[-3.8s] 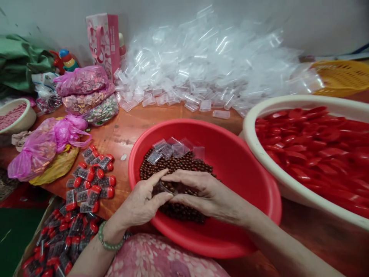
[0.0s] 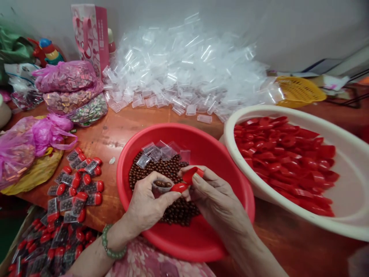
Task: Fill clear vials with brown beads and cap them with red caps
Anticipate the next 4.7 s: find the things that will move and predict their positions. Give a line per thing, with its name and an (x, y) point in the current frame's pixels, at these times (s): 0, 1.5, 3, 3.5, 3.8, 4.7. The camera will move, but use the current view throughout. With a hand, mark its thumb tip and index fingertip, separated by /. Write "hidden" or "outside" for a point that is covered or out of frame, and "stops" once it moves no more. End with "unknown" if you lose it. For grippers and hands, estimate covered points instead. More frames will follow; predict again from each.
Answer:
clear bead vial: (162, 187) (155, 191) (145, 191) (158, 189) (151, 188) (153, 200)
red cap: (180, 187) (177, 198) (185, 173) (179, 177) (160, 181) (156, 181)
left hand: (183, 193)/(174, 189) (177, 200)/(172, 196) (164, 201)/(173, 195) (173, 197)/(181, 184) (177, 196)/(189, 188) (145, 162)/(176, 198)
right hand: (191, 175)/(184, 172) (177, 204)/(176, 197) (186, 177)/(190, 166) (184, 184)/(188, 174) (170, 188)/(168, 178) (153, 201)/(155, 179)

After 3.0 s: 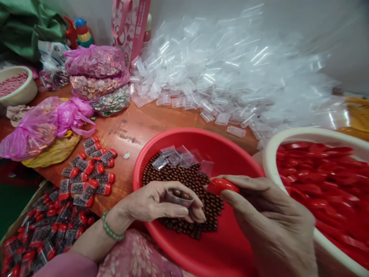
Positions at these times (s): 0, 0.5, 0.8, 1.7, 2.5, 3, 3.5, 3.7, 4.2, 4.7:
clear bead vial: (179, 198) (187, 197) (181, 196) (181, 204) (186, 220) (172, 213) (151, 224) (97, 190) (86, 186) (77, 183)
red cap: (223, 186) (219, 191) (196, 191) (185, 186) (183, 202) (171, 191) (151, 209) (104, 183) (94, 180) (85, 178)
clear bead vial: (206, 168) (206, 168) (206, 168) (206, 168) (206, 168) (206, 168) (206, 168) (206, 168) (203, 168) (198, 193)
left hand: (196, 212)/(200, 207) (200, 208)/(209, 196) (207, 209)/(220, 203) (170, 164)/(201, 210) (175, 187)/(183, 205) (163, 176)/(187, 220) unknown
right hand: (217, 190)/(224, 179) (216, 197)/(225, 188) (197, 198)/(202, 188) (172, 206)/(180, 184) (178, 214)/(177, 195) (165, 220)/(169, 183) (168, 223)/(157, 194) (193, 178)/(189, 171) (201, 168)/(204, 165) (187, 195)/(194, 194)

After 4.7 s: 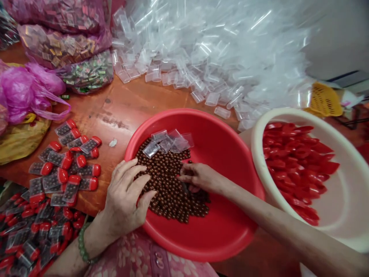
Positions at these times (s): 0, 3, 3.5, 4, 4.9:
clear bead vial: (187, 177) (179, 214) (180, 209) (177, 198) (163, 180)
red cap: hidden (205, 206) (209, 198) (212, 192) (185, 190)
left hand: (151, 190)/(152, 179) (202, 232)/(190, 230) (204, 224)/(190, 216) (204, 215)/(188, 200) (192, 195)/(172, 178)
right hand: (176, 180)/(183, 178) (216, 210)/(222, 219) unknown

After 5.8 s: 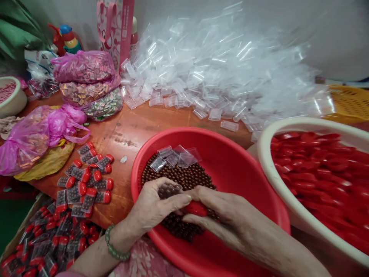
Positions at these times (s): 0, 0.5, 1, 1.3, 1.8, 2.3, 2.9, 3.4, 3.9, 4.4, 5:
clear bead vial: (170, 192) (163, 186) (162, 188) (167, 195) (175, 198) (170, 190) (174, 190) (174, 189) (176, 189) stops
red cap: (194, 208) (189, 194) (210, 179) (216, 184) (206, 185) (196, 178) (197, 174) (194, 172) (195, 171) (184, 177) (196, 174)
left hand: (195, 197)/(184, 195) (188, 194)/(179, 183) (158, 178)/(182, 177) (170, 192)/(184, 179) (183, 202)/(192, 187) (188, 204)/(187, 190) (189, 204)/(189, 180) (182, 207)/(188, 179) (185, 201)/(191, 182) (187, 195)/(190, 194) (189, 193)/(192, 188)
right hand: (186, 215)/(190, 214) (185, 200)/(189, 185) (209, 180)/(208, 165) (213, 187)/(211, 171) (208, 190)/(199, 175) (199, 183)/(195, 171) (199, 177)/(196, 166) (197, 176)/(191, 167) (198, 173)/(192, 164) (189, 180)/(180, 173) (205, 178)/(187, 173)

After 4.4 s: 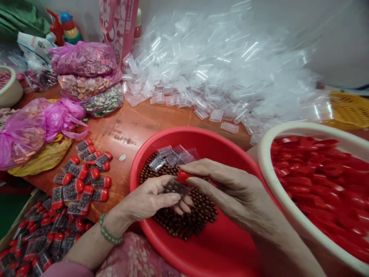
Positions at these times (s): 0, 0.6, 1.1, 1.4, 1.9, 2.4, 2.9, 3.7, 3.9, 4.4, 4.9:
clear bead vial: (175, 190) (176, 188) (178, 192) (176, 195) (178, 198) (168, 197) (166, 197) (166, 199) (166, 205) (173, 212) (160, 220)
red cap: (184, 177) (196, 174) (199, 170) (214, 180) (198, 190) (170, 185) (173, 189) (168, 188) (167, 193) (174, 193) (165, 206)
left hand: (187, 196)/(190, 194) (189, 194)/(192, 189) (189, 201)/(195, 191) (185, 199)/(194, 193) (190, 208)/(198, 195) (187, 203)/(195, 193) (186, 203)/(189, 204) (194, 202)/(185, 202) (195, 205)/(187, 207) (172, 171)/(188, 203) (160, 188)/(173, 215)
right hand: (189, 181)/(180, 173) (207, 179)/(188, 174) (206, 172)/(200, 161) (217, 189)/(228, 171) (203, 192)/(204, 177) (182, 191)/(177, 181) (180, 200)/(177, 179) (167, 203)/(172, 176) (169, 205)/(172, 182) (167, 209)/(173, 180) (173, 218)/(169, 188)

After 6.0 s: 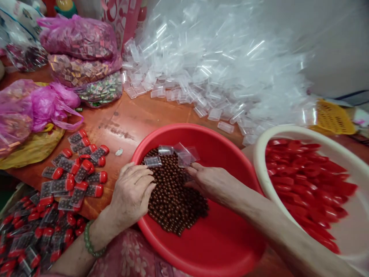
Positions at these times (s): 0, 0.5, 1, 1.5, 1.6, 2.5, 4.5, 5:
clear bead vial: (189, 175) (177, 187) (163, 201) (184, 210) (186, 212) (179, 205) (179, 192) (185, 197)
left hand: (153, 183)/(157, 182) (155, 183)/(158, 182) (155, 184)/(159, 182) (193, 222)/(199, 190) (194, 222)/(201, 192) (193, 218)/(194, 189) (197, 209)/(199, 200) (203, 207)/(200, 199)
right hand: (192, 179)/(190, 176) (193, 182)/(187, 186) (163, 212)/(155, 197) (195, 237)/(172, 204) (196, 235)/(175, 204) (193, 221)/(201, 220) unknown

